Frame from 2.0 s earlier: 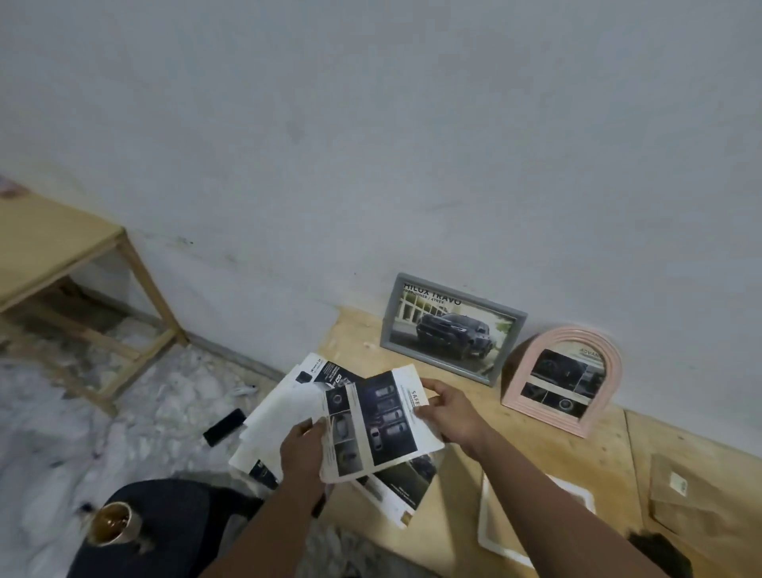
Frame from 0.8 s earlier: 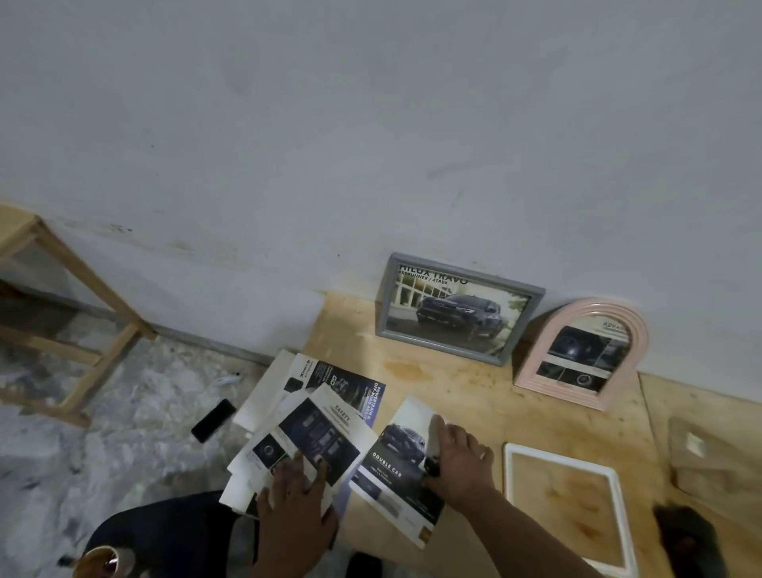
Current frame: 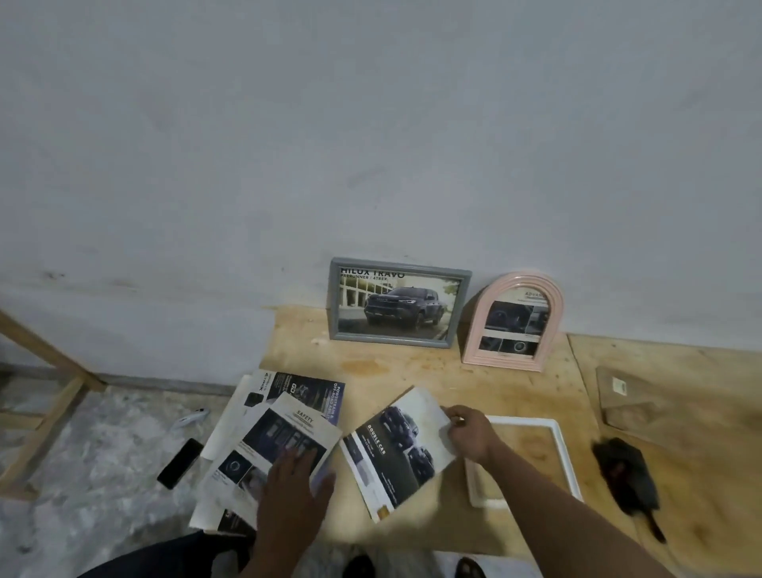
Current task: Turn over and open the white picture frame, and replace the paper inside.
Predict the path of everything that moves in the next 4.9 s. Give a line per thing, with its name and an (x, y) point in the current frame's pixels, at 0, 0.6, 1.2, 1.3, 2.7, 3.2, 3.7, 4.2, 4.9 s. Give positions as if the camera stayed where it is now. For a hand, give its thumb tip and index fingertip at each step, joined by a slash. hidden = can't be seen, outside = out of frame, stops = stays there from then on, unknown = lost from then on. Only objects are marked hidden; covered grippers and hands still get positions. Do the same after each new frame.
Double Cab truck brochure sheet: (399, 452) (501, 461) (491, 468) (490, 467) (475, 467) (473, 471) (474, 469) (476, 467) (480, 463)
brown frame backing board: (646, 408) (646, 408) (646, 408) (646, 408) (635, 410) (632, 410) (636, 411) (637, 409) (632, 395)
left hand: (332, 473)/(316, 466) (484, 465)/(471, 478) (497, 498)/(474, 461) (498, 500)/(474, 459) (491, 486)/(461, 452) (492, 482)/(460, 445) (491, 486)/(459, 450) (492, 483)/(460, 451) (493, 489)/(467, 450)
right hand: (460, 431)/(445, 423) (582, 489)/(573, 466) (572, 474)/(565, 457) (571, 475)/(564, 454) (662, 424)/(694, 435) (655, 428)/(706, 437) (663, 433)/(707, 436) (660, 435)/(704, 436) (707, 421)/(706, 399)

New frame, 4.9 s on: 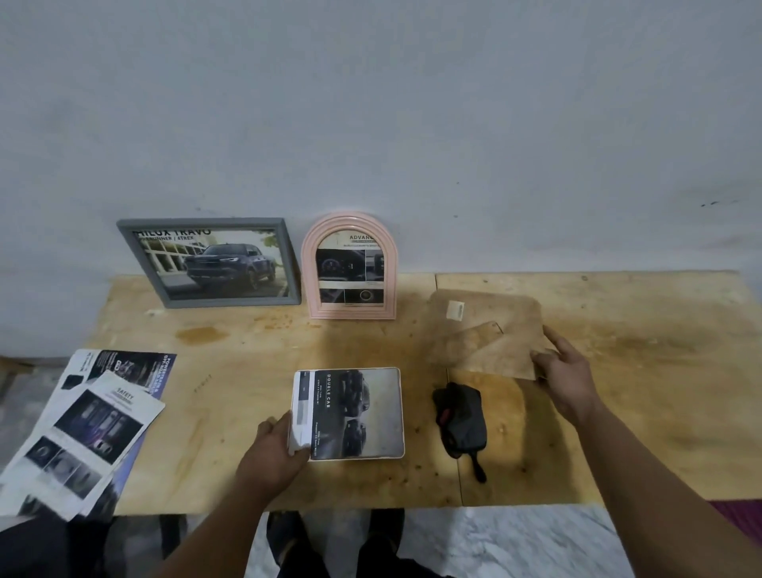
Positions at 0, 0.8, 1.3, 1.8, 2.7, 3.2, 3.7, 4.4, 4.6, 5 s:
white picture frame: (350, 414) (350, 454) (346, 413) stops
brown frame backing board: (486, 334) (343, 409) (342, 413) stops
left hand: (307, 448)/(292, 411) (296, 438)/(291, 412) (302, 436)/(298, 413) (310, 442)/(310, 379) (309, 447)/(308, 386) (310, 445)/(303, 392) (297, 451)/(295, 408) (302, 453)/(300, 407) (314, 455)/(303, 413) (313, 473)/(315, 421)
right hand: (535, 358)/(544, 333) (394, 424)/(398, 386) (385, 437)/(395, 394) (379, 441)/(371, 386) (374, 442)/(366, 387) (391, 443)/(373, 400) (391, 444)/(375, 398) (381, 442)/(375, 403) (376, 429)/(382, 414) (395, 427)/(386, 430)

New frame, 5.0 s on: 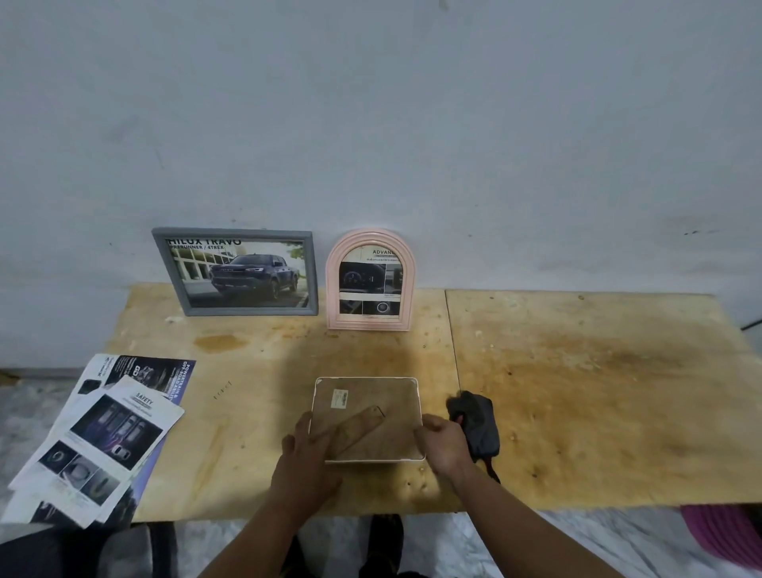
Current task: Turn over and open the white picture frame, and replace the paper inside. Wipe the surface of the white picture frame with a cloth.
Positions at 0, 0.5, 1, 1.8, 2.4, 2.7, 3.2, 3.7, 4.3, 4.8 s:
white picture frame: (367, 418) (360, 359) (367, 402) stops
Double Cab truck brochure sheet: hidden (363, 361) (368, 402) (367, 407) stops
dark grey and red cloth: (476, 427) (476, 427) (464, 416) (431, 430) (370, 365) (370, 373) (387, 384) (367, 366) (351, 399) (354, 362)
left hand: (338, 476)/(339, 427) (335, 372)/(336, 381) (342, 419)/(344, 427) (341, 461)/(321, 444) (352, 454)/(328, 404) (356, 469)/(327, 413) (350, 459)/(329, 399) stops
right hand: (417, 432)/(409, 435) (463, 356)/(458, 356) (462, 427)/(471, 400) (421, 415)/(422, 424) (366, 366)/(370, 360) (365, 372)/(366, 369) (382, 371)/(374, 378) (361, 366)/(360, 356) (350, 404)/(346, 395) (352, 370)/(351, 360)

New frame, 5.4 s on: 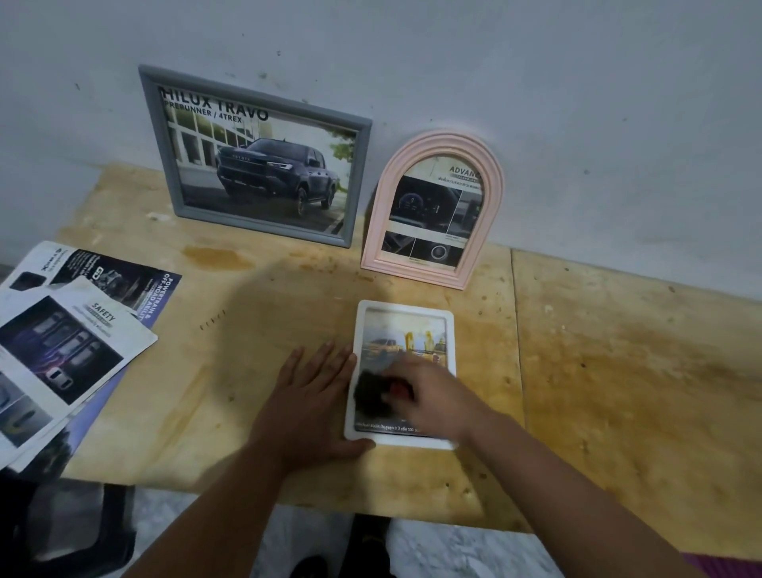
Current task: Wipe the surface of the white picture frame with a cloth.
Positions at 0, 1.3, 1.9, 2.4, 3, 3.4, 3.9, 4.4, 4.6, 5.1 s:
dark grey and red cloth: (379, 393) (379, 362) (406, 337) (412, 382) (409, 425) (386, 332) (397, 327) (379, 422) (417, 356) (414, 421)
right hand: (388, 391)/(372, 375) (399, 392)/(381, 359) (421, 352)/(406, 326) (433, 380)/(406, 367) (425, 449)/(409, 425) (394, 345)/(387, 325) (413, 341)/(399, 317) (401, 441)/(374, 424) (438, 362)/(420, 339) (436, 431)/(413, 415)

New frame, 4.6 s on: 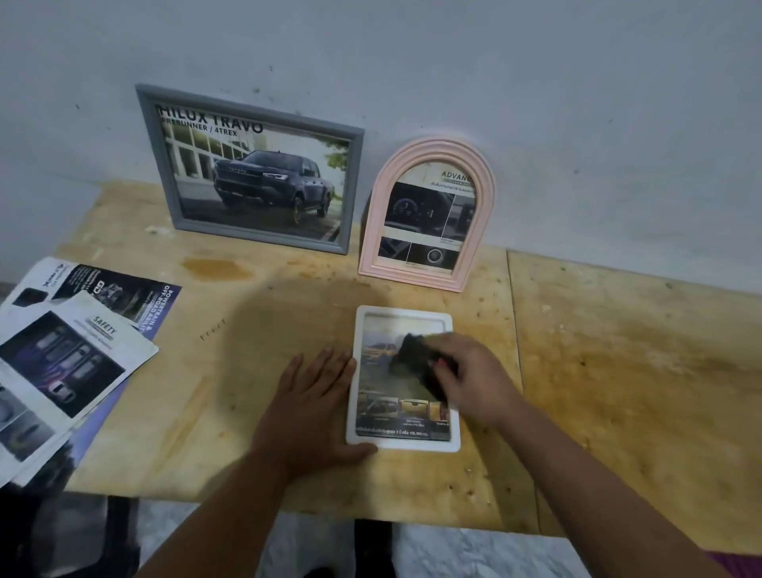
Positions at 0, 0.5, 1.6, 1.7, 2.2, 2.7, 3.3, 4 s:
dark grey and red cloth: (417, 359) (416, 424) (428, 348) (426, 377) (430, 385) (363, 422) (380, 355) (445, 322)
right hand: (438, 364)/(419, 342) (439, 433)/(415, 417) (435, 366)/(433, 340) (440, 394)/(430, 368) (446, 395)/(435, 376) (376, 443)/(360, 419) (398, 385)/(379, 360) (455, 326)/(444, 303)

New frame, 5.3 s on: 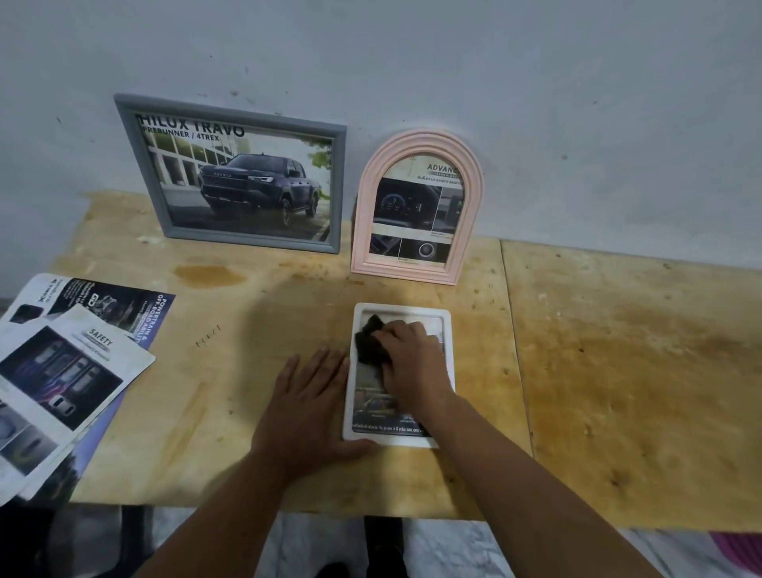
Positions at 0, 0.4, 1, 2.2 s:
white picture frame: (400, 375) (402, 374) (408, 377) (562, 252)
Double Cab truck brochure sheet: (395, 378) (402, 371) (408, 377) (562, 252)
dark grey and red cloth: (373, 342) (372, 426) (550, 432) (577, 422)
left hand: (374, 441)/(347, 361) (372, 444)/(344, 368) (371, 423)/(341, 386) (552, 277)/(515, 257)
right hand: (386, 366)/(379, 343) (385, 432)/(370, 417) (583, 430)/(600, 408) (598, 265)/(607, 254)

